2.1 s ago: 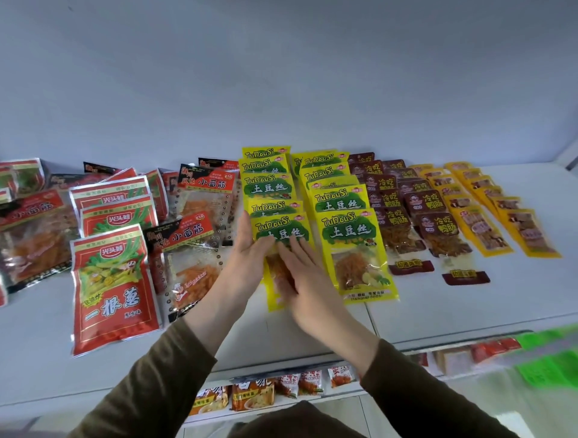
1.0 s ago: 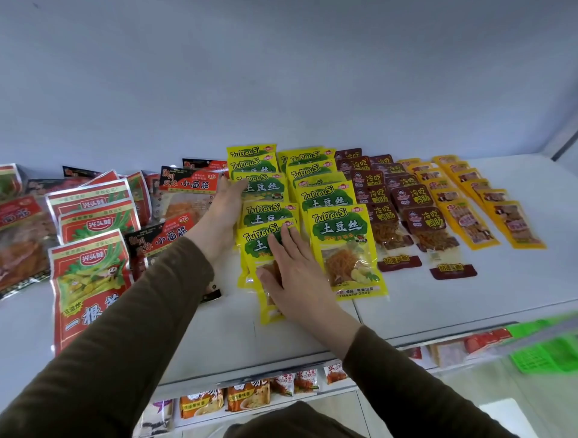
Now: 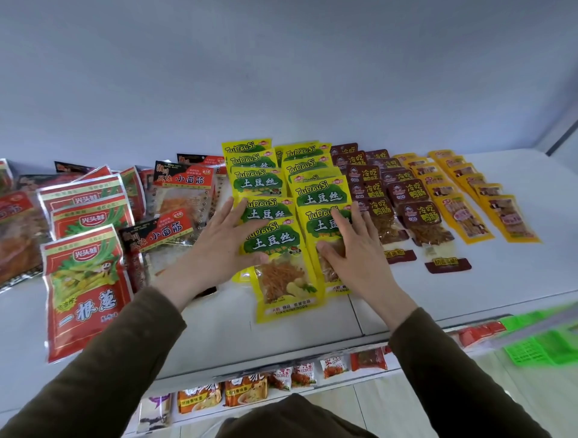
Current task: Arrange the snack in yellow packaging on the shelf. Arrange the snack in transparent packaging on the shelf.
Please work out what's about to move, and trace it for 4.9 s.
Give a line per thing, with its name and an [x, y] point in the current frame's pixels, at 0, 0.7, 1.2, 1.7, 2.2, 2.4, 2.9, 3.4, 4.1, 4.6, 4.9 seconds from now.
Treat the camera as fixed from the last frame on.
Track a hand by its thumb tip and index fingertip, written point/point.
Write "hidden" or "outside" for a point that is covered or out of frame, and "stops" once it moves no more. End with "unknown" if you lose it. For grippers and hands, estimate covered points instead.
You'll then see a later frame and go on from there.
yellow potato snack packet: [280, 268] [276, 262] [274, 261] [265, 265] stops
clear snack packet with red-black header: [165, 248] [165, 248] [165, 248] [165, 248] [165, 248] [82, 286] [133, 259] [143, 255] [156, 278] [149, 286] [157, 292]
clear snack packet with red-black header: [182, 192] [182, 192] [182, 192] [182, 192] [182, 192] [182, 192] [182, 192] [167, 189] [133, 208] [81, 215] [66, 230]
clear snack packet with red-black header: hidden hidden hidden hidden hidden hidden hidden hidden [144, 177] [177, 170] [177, 168]
clear snack packet with red-black header: hidden hidden hidden hidden hidden hidden hidden hidden outside [13, 137] outside
red and green snack packet: [87, 291] [87, 291] [87, 291] [87, 291] [87, 291] [85, 294] [39, 287] [30, 289] stops
red and green snack packet: [92, 219] [92, 219] [92, 219] [92, 219] [92, 219] [92, 219] [69, 215] stops
left hand: [269, 255]/[269, 214] [258, 238]/[257, 201] [251, 267]/[231, 234] [247, 248]/[232, 211] [155, 265]/[146, 227] [141, 274]/[142, 237] [121, 266]/[123, 220] [174, 222]/[166, 194] [182, 243]/[177, 205] [174, 219]/[159, 177] [161, 178]/[165, 170]
right hand: [319, 240]/[335, 206] [322, 236]/[333, 205] [262, 292]/[271, 255] [263, 275]/[268, 236] [178, 245]/[205, 201] [152, 234]/[202, 193] [182, 211]/[211, 177] [190, 200]/[210, 176] [166, 160]/[188, 173] [193, 166]/[199, 157] [194, 162]/[196, 153]

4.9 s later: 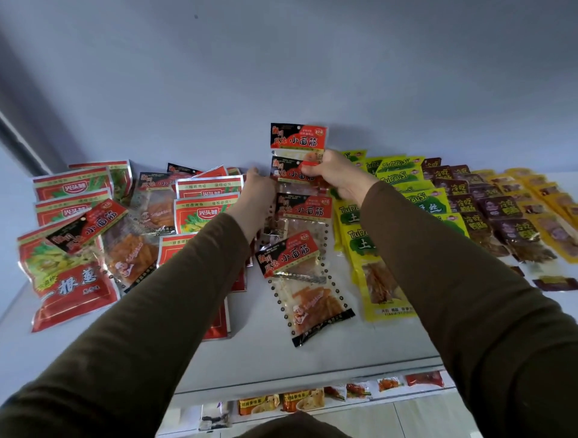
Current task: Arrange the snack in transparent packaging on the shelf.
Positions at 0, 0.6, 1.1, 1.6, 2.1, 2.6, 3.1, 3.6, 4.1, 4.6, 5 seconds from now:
clear snack packet with red-black header: [303, 287] [303, 287] [303, 287] [303, 287] [303, 287] [303, 287] [305, 292] [306, 272] [312, 281] [314, 274] [318, 274]
clear snack packet with red-black header: [303, 219] [303, 219] [303, 219] [303, 219] [303, 219] [303, 219] [303, 219] [317, 217] [317, 223] [314, 216] [308, 216]
clear snack packet with red-black header: [298, 175] [311, 179] [305, 181] [304, 198] [304, 198] [303, 202] [309, 200] [309, 200] [302, 200] [307, 195] [304, 195]
clear snack packet with red-black header: [267, 217] [276, 201] [278, 166] [293, 164] [294, 165] [295, 173] stops
clear snack packet with red-black header: [299, 143] [300, 156] stops
left hand: [272, 184]/[270, 176] [282, 188]/[288, 186] [282, 157]/[285, 172] [269, 149]/[286, 173] [287, 196]/[269, 171] [286, 195]/[292, 177] [290, 262]/[278, 230] [291, 245]/[269, 209] [297, 211]/[296, 199] [296, 206]/[298, 196] [293, 241]/[280, 221]
right hand: [300, 171]/[302, 162] [311, 164]/[312, 157] [314, 161]/[318, 165] [303, 178]/[307, 173] [299, 178]/[307, 170] [288, 233]/[300, 186] [298, 294]/[312, 252] [302, 276]/[312, 245] [314, 279]/[315, 237] [316, 272]/[321, 236] [310, 281]/[322, 254]

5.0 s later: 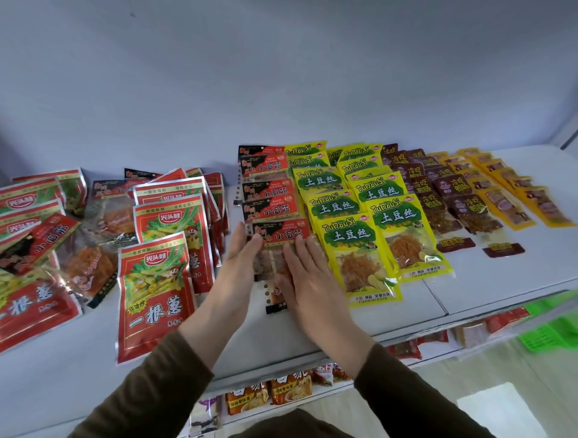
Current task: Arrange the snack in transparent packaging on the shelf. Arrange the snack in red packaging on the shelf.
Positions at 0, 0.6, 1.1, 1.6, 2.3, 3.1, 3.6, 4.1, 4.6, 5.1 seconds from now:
clear snack packet with red-black header: [284, 264] [267, 266] [229, 285] stops
red and green snack packet: [156, 294] [156, 294] [143, 304] [188, 297] [163, 304] [138, 323] [138, 323] [138, 323] [138, 323] [182, 316]
red and green snack packet: [172, 220] [172, 220] [163, 225] [192, 225] [190, 225] [194, 237] stops
red and green snack packet: [171, 191] [171, 191] [159, 194] [177, 200] [145, 201] [145, 201] [145, 201] [161, 211] [168, 216] [188, 210]
red and green snack packet: [164, 178] [164, 178] [164, 178] [164, 178] [168, 179] [191, 174] [203, 184] [190, 187] [181, 187] [186, 184]
left hand: [257, 235]/[244, 217] [254, 242]/[248, 213] [150, 259]/[142, 213] [207, 263]/[195, 227] [206, 267]/[190, 218] [177, 173]/[172, 178] [192, 190]/[188, 187] [169, 195]/[169, 195] [173, 203]/[180, 199] [189, 207]/[176, 187]
right hand: [277, 271]/[289, 245] [270, 258]/[275, 226] [189, 204]/[198, 201] [182, 190]/[186, 205] [182, 170]/[191, 188] [197, 143]/[200, 169] [208, 170]/[207, 163] [203, 152]/[201, 164] [206, 184]/[215, 181] [168, 349]/[182, 265]

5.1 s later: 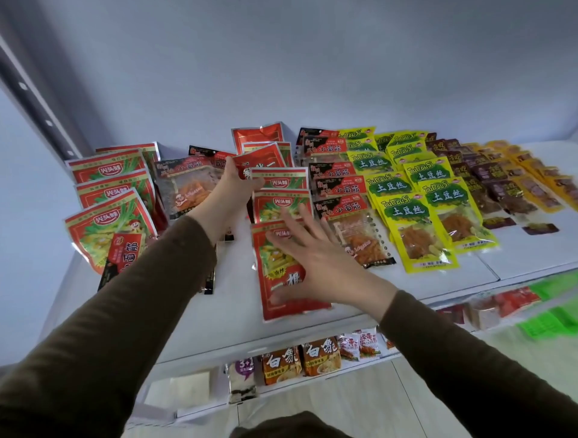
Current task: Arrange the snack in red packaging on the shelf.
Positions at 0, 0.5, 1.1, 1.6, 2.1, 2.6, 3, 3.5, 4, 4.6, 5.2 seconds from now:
red and green snack packet: [289, 267] [290, 252] [292, 255] [292, 255] [291, 272] [290, 247] [292, 241] [286, 236] stops
red and green snack packet: [283, 206] [284, 195] [284, 195] [274, 197] [276, 192] stops
red and green snack packet: [278, 180] [285, 170] [288, 171] [273, 172] stops
clear snack packet with red-black header: [144, 262] [144, 262] [144, 262] [144, 262] [144, 262] [144, 262] [144, 262] [144, 262] [156, 270] [198, 214] [206, 235]
left hand: [266, 180]/[250, 162] [262, 169]/[255, 157] [268, 181]/[254, 163] [277, 181]/[262, 167] [244, 195]/[229, 184] [261, 215]/[266, 197] [269, 232]/[270, 205] [248, 222]/[231, 187] [136, 256]/[105, 217] [183, 173]/[151, 127] [216, 216]/[198, 187]
right hand: [271, 298]/[270, 229] [268, 267]/[280, 216] [280, 214]/[301, 178] [280, 183]/[290, 162] [276, 261]/[272, 224] [281, 225]/[291, 205] [277, 252]/[287, 217] [249, 235]/[261, 203] [176, 259]/[186, 214] [213, 216]/[218, 164] [200, 175]/[219, 160]

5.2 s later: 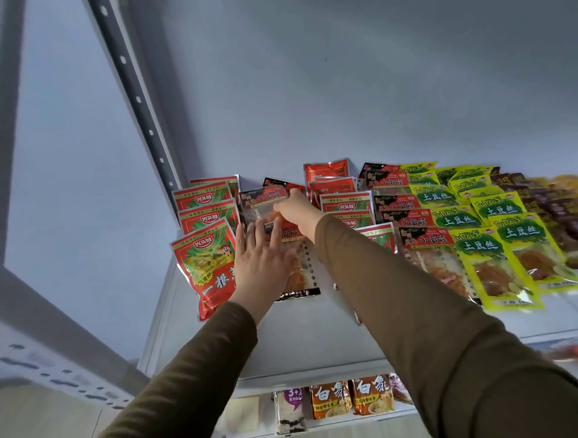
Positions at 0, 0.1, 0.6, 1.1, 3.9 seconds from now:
clear snack packet with red-black header: [291, 260] [290, 260] [289, 269] [299, 279] [304, 286]
clear snack packet with red-black header: [266, 206] [265, 205] [269, 197] [273, 220] [280, 216]
left hand: [295, 243]/[277, 216] [293, 243]/[276, 215] [289, 255]/[272, 220] [300, 261]/[284, 232] [307, 267]/[290, 240]
right hand: [277, 205]/[291, 192] [276, 202]/[291, 194] [288, 200]/[288, 201] [294, 224]/[297, 206] [284, 185]/[295, 185]

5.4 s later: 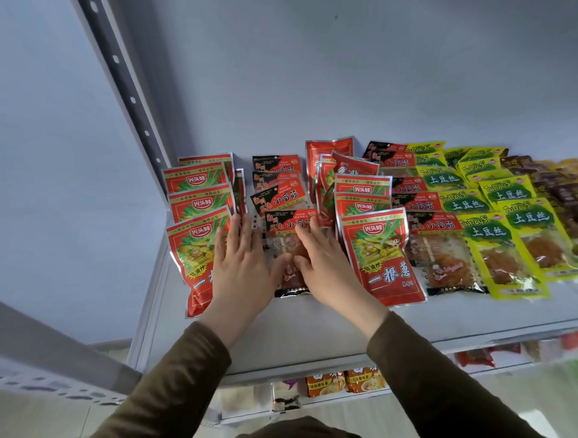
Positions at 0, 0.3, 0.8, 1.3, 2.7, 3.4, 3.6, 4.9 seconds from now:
clear snack packet with red-black header: [292, 252] [297, 253] [299, 259] [297, 259] [274, 289] stops
red and green snack packet: [204, 257] [204, 257] [204, 257] [204, 257] [212, 262] [216, 286] [217, 291] [222, 299]
red and green snack packet: [201, 203] [201, 203] [201, 203] [201, 203] [193, 205] [193, 223] stops
red and green snack packet: [196, 178] [196, 178] [196, 178] [196, 178] [196, 178] [206, 188] [210, 192] [216, 205]
red and green snack packet: [209, 161] [209, 161] [209, 161] [209, 161] [209, 161] [209, 161] [209, 161] [200, 177]
left hand: [291, 250]/[258, 220] [280, 234]/[245, 204] [285, 226]/[270, 198] [283, 229]/[260, 198] [232, 257]/[200, 217] [230, 243]/[196, 211] [232, 247]/[199, 215] [236, 255]/[205, 225]
right hand: [295, 255]/[298, 220] [293, 251]/[315, 211] [289, 241]/[317, 203] [289, 244]/[317, 212] [214, 210]/[222, 192] [226, 189]/[223, 194] [227, 190]/[224, 192] [207, 183]/[213, 190]

